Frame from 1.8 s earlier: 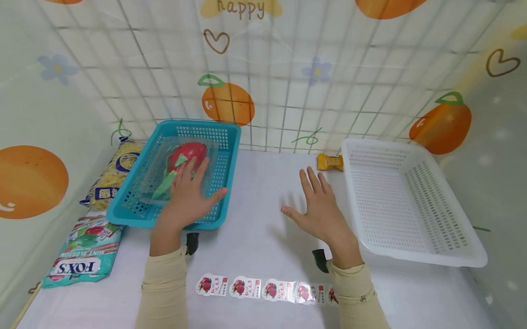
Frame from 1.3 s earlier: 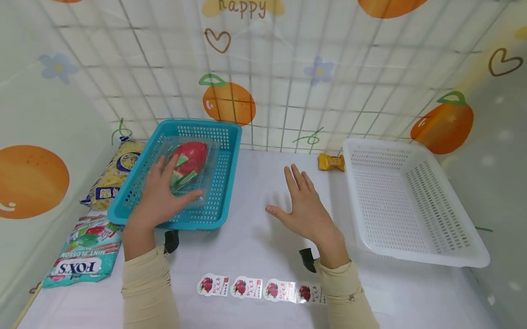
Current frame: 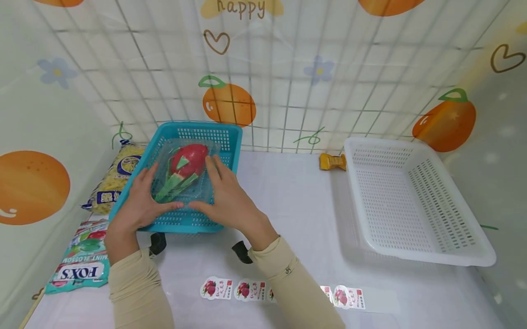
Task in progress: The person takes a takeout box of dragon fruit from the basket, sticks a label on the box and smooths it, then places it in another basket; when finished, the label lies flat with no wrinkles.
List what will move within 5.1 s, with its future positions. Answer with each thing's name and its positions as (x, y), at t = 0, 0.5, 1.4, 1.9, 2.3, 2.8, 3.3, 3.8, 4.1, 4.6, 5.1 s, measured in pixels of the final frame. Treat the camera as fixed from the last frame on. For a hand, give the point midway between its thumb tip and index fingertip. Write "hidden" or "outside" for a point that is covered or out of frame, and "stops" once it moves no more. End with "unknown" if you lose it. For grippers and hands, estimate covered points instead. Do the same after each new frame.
clear takeout box with dragon fruit: (183, 173) (183, 173) (183, 172) (184, 171) (184, 172) (185, 172) (183, 168) (184, 165) (185, 162) (183, 160) (182, 165)

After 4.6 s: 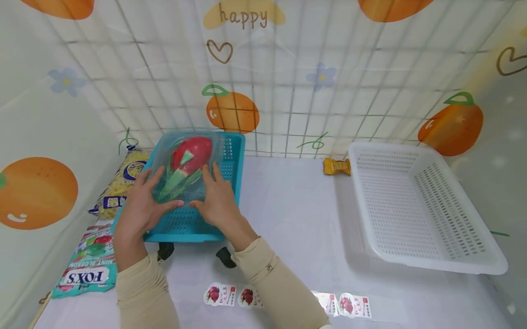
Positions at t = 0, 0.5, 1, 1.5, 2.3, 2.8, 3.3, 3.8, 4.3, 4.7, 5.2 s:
clear takeout box with dragon fruit: (187, 167) (187, 172) (187, 174) (184, 175) (181, 174) (181, 169) (183, 166) (188, 164) (214, 166) (232, 165) (260, 167)
left hand: (172, 183) (172, 186) (173, 188) (171, 191) (167, 190) (165, 188) (166, 186) (172, 185) (198, 186) (217, 187) (246, 187)
right hand: (195, 183) (196, 186) (197, 187) (194, 188) (191, 188) (191, 185) (194, 183) (201, 182) (227, 185) (246, 187) (274, 189)

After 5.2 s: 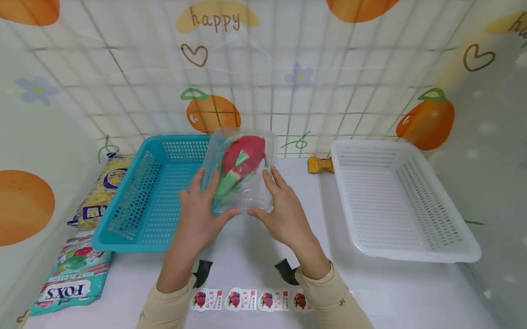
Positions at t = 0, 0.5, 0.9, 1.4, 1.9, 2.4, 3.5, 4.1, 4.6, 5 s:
clear takeout box with dragon fruit: (240, 169) (259, 172) (267, 176) (269, 181) stops
left hand: (226, 190) (245, 195) (255, 198) (258, 199) (259, 201) (260, 202) (259, 200) (256, 201) (256, 205) (272, 222)
right hand: (255, 191) (273, 194) (281, 196) (282, 197) (282, 198) (281, 199) (280, 199) (281, 198) (292, 209) (294, 225)

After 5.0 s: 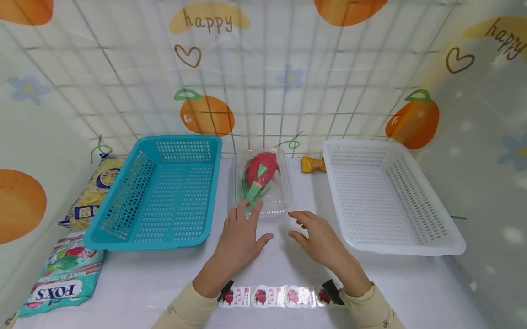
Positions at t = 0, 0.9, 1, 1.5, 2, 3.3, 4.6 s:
backing strip of fruit labels: (268, 295) (256, 286) (251, 280) (237, 260) (237, 259) (238, 257) (254, 268)
dragon fruit label sticker: hidden (318, 282) (312, 272) (293, 249) (292, 250) (290, 254) (280, 251)
left hand: (265, 219) (271, 275) (266, 269) (257, 255) (267, 258) (268, 258) (276, 252)
right hand: (286, 223) (287, 236) (287, 237) (288, 245) (284, 247) (283, 251) (276, 248)

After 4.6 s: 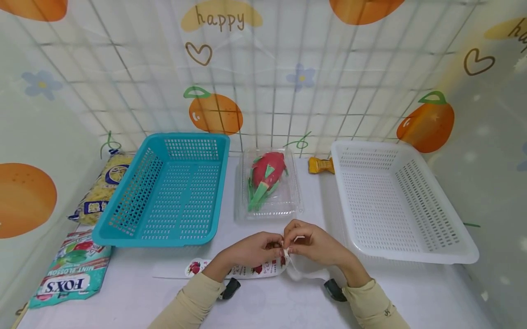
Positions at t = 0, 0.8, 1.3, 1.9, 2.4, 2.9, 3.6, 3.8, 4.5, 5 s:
dragon fruit label sticker: (287, 253) (307, 240) (303, 234) (298, 230) (291, 223) (286, 220) (281, 214) (279, 210) (276, 196) (273, 187)
left hand: (283, 254) (283, 264) (288, 259) (293, 226) (286, 220) (284, 212) (283, 202) (281, 196) (273, 182) (270, 171)
right hand: (283, 250) (299, 226) (302, 223) (297, 219) (288, 216) (288, 225) (278, 225) (276, 221) (272, 210) (273, 200)

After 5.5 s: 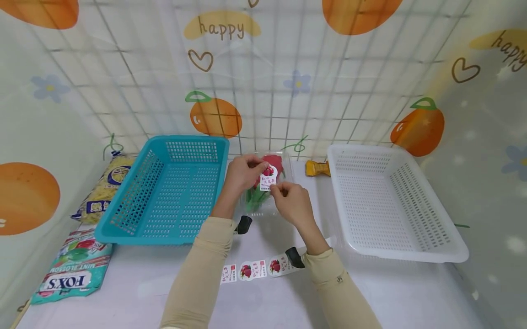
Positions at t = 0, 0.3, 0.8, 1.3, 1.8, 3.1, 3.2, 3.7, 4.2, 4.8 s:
left hand: (264, 164) (264, 161) (263, 160) (264, 161) (264, 162) (266, 163) (266, 165) (249, 172) (244, 178) (244, 178)
right hand: (270, 190) (272, 186) (271, 184) (272, 184) (272, 185) (277, 171) (283, 166) (291, 177) (286, 182) (289, 183)

